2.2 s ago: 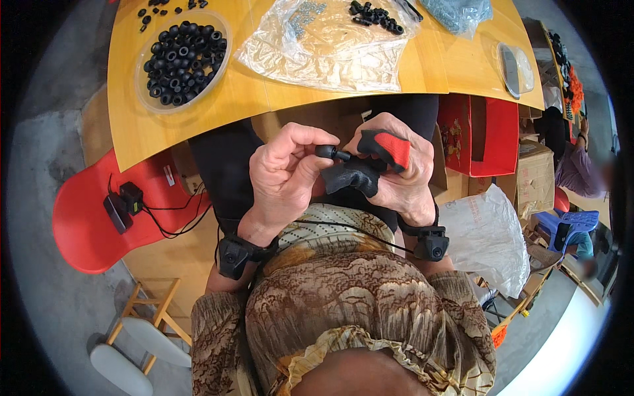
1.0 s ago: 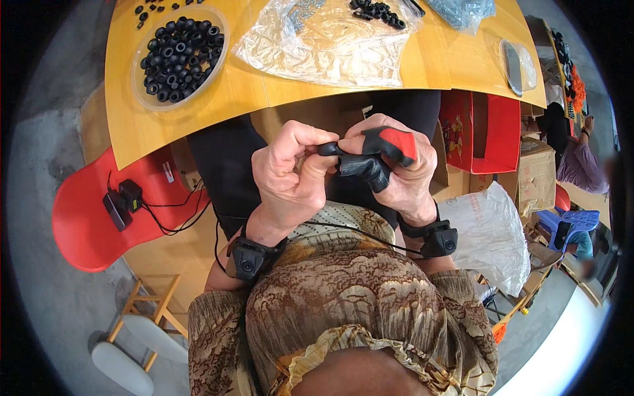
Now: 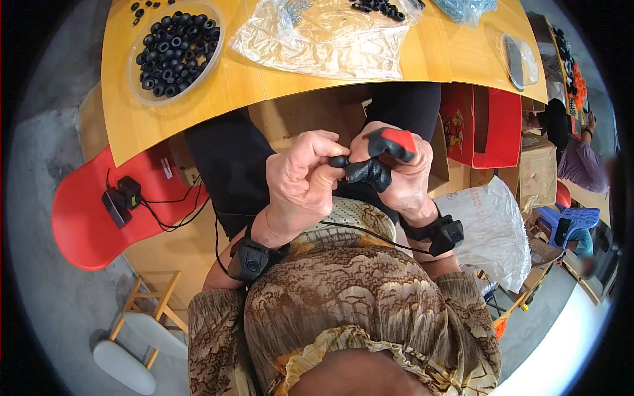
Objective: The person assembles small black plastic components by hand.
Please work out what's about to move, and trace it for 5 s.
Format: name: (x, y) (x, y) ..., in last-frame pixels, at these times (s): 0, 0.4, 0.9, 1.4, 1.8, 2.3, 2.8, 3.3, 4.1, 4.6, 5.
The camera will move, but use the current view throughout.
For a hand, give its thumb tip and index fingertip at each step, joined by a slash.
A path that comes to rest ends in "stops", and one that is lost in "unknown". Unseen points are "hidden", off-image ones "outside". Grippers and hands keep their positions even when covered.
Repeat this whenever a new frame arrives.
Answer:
round black plastic cap: (338, 161) (339, 164) (344, 168) (356, 172) (416, 135) hidden hidden hidden hidden hidden hidden
round black plastic cap: hidden hidden hidden hidden hidden hidden hidden (300, 106) (281, 91) (286, 89) (278, 79)
left hand: (338, 161)/(340, 154) (343, 169)/(341, 164) (345, 173)/(350, 168) (385, 169)/(377, 151) (373, 155)/(366, 116) (345, 134)/(351, 127) (324, 122)/(335, 115) (287, 100)/(308, 91) (269, 91)/(282, 82) (274, 82)/(286, 80) (258, 78)/(284, 76)
right hand: (350, 171)/(360, 164) (345, 174)/(358, 158) (346, 180)/(332, 166) (344, 187)/(347, 175) (437, 143)/(406, 132) (432, 81)/(442, 68) (391, 35)/(399, 29) (313, 106)/(309, 83) (325, 38)/(328, 29) (325, 41)/(321, 26) (336, 30)/(337, 23)

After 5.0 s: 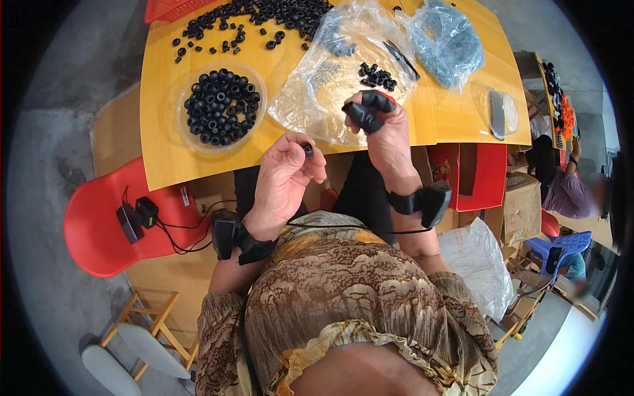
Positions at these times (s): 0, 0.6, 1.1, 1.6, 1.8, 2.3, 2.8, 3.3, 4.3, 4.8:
round black plastic cap: (306, 148) (325, 166) (329, 168) (327, 167) (320, 162) (319, 155) (315, 161) (314, 151) (314, 150) (310, 147)
small metal ring: hidden (342, 169) (341, 169) hidden hidden hidden hidden (316, 153) (317, 151) (313, 148)
left hand: (293, 147)/(309, 145) (327, 173)/(327, 158) (333, 176)/(332, 161) (330, 173)/(330, 161) (325, 168)/(324, 156) (321, 158)/(322, 148) (322, 163)/(319, 156) (313, 155)/(318, 148) (313, 151)/(318, 147) (313, 150)/(314, 144)
right hand: (349, 110)/(350, 103) (348, 175)/(349, 164) (351, 178)/(352, 167) (339, 180)/(346, 163) (334, 184)/(336, 166) (341, 184)/(335, 163) (337, 187)/(330, 167) (394, 93)/(397, 83) (377, 97)/(373, 82) (376, 101)/(374, 87)

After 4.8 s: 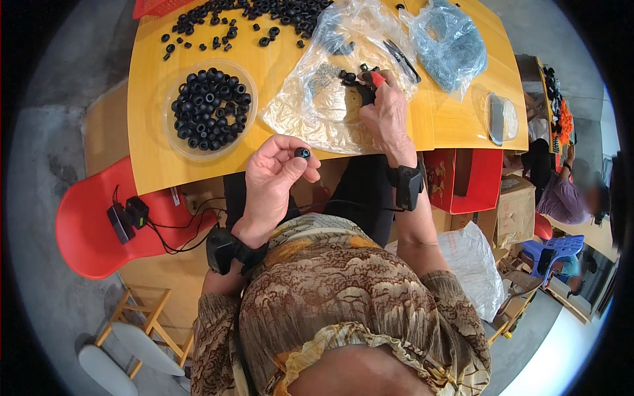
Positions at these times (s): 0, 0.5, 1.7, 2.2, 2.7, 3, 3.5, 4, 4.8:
round black plastic cap: (302, 152) (304, 152) (319, 158) (321, 159) (322, 161) (321, 159) (322, 160) (322, 160) (327, 164)
small metal ring: (305, 153) (307, 152) (322, 157) (324, 159) (325, 161) (323, 158) (325, 159) (325, 160) (331, 163)
left hand: (305, 156)/(307, 149) (307, 155)/(308, 148) (329, 166)/(322, 153) (333, 169)/(322, 151) (333, 170)/(323, 155) (332, 166)/(321, 152) (333, 168)/(321, 153) (334, 172)/(324, 155) (337, 173)/(328, 157)
right hand: (373, 102)/(371, 87) (366, 101)/(374, 88) (336, 186)/(339, 166) (336, 189)/(339, 163) (342, 182)/(348, 173) (339, 182)/(345, 171) (343, 180)/(346, 174) (344, 189)/(347, 181) (350, 185)/(353, 178)

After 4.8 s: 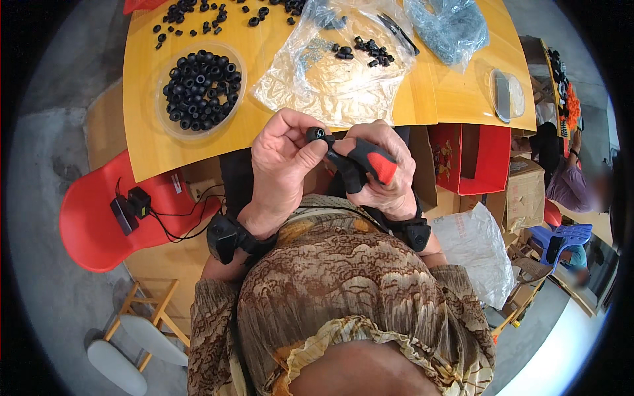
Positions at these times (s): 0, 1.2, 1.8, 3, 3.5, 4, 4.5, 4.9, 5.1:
round black plastic cap: (316, 134) (325, 145) (332, 152) (343, 160) (341, 164) (338, 159) (344, 162) stops
small metal ring: (320, 133) (330, 145) (338, 152) hidden hidden hidden hidden hidden hidden
small black plastic insert: (330, 141) (356, 148) (349, 156) (354, 162) (353, 163) (352, 164) (358, 165) (363, 165) (363, 165)
left hand: (327, 143)/(317, 127) (329, 153)/(328, 135) (336, 160)/(334, 141) (343, 165)/(346, 151) (338, 164)/(343, 155) (343, 161)/(338, 151) (349, 163)/(345, 152) (349, 163)/(350, 150) (350, 162)/(350, 149)
right hand: (343, 156)/(344, 147) (359, 156)/(359, 136) (353, 168)/(355, 149) (360, 171)/(371, 163) (365, 178)/(360, 163) (355, 187)/(351, 155) (355, 182)/(362, 159) (364, 174)/(371, 160) (364, 173)/(373, 158)

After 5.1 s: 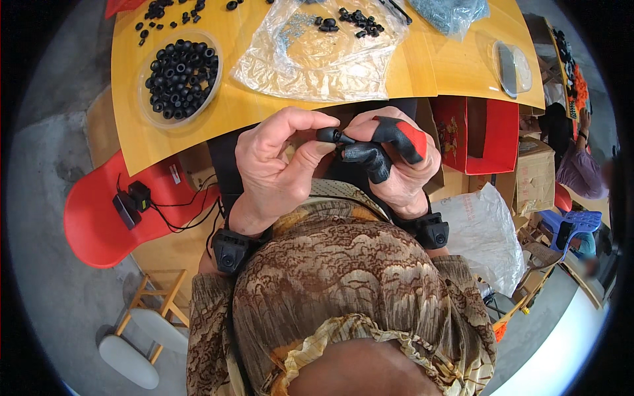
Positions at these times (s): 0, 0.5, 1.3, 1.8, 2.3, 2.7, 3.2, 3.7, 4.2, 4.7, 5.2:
round black plastic cap: (328, 135) (330, 149) (321, 168) (330, 176) (315, 171) (313, 150) (318, 146) (319, 152) (325, 156) (335, 173) (421, 149)
small black plastic insert: (346, 140) (343, 153) hidden hidden hidden hidden hidden hidden hidden hidden hidden
left hand: (331, 138)/(331, 124) (332, 145)/(330, 139) (324, 167)/(324, 165) (339, 175)/(337, 170) (351, 171)/(339, 132) (347, 143)/(341, 130) (318, 148)/(328, 138) (322, 166)/(324, 145) (332, 170)/(328, 150) (345, 190)/(339, 162) (301, 138)/(335, 125)
right hand: (348, 149)/(356, 132) (352, 157)/(352, 147) (328, 177)/(341, 171) (334, 189)/(327, 173) (314, 182)/(302, 158) (317, 162)/(311, 152) (344, 142)/(315, 142) (355, 132)/(310, 142) (348, 145)/(313, 153) (356, 161)/(320, 174) (433, 146)/(410, 146)

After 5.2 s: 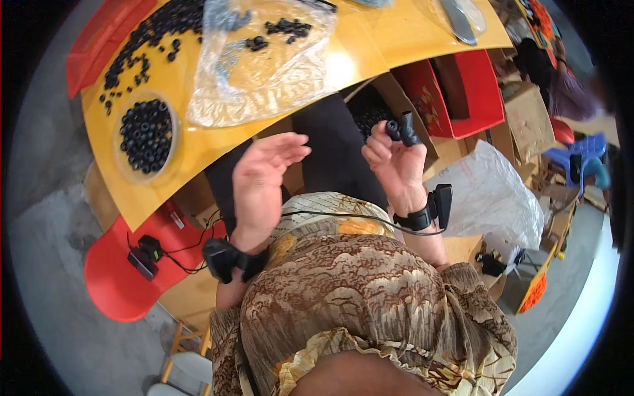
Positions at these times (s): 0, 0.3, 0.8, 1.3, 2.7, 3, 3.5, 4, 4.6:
small black plastic insert: hidden hidden hidden hidden (245, 165) (268, 159) hidden hidden (322, 83)
left hand: (251, 161)/(287, 136) (168, 165)/(217, 131) (112, 220)/(113, 202) (106, 221)/(115, 207) (235, 177)/(249, 159) (261, 163)/(265, 148) (187, 144)/(216, 91) (166, 186)/(198, 123) (167, 179)/(203, 121)
right hand: (404, 122)/(379, 129) (397, 137)/(370, 133) (306, 68)/(308, 52) (299, 74)/(288, 50) (274, 179)/(259, 147) (275, 164)/(274, 152) (301, 79)/(303, 70) (310, 90)/(309, 79) (325, 93)/(328, 80)

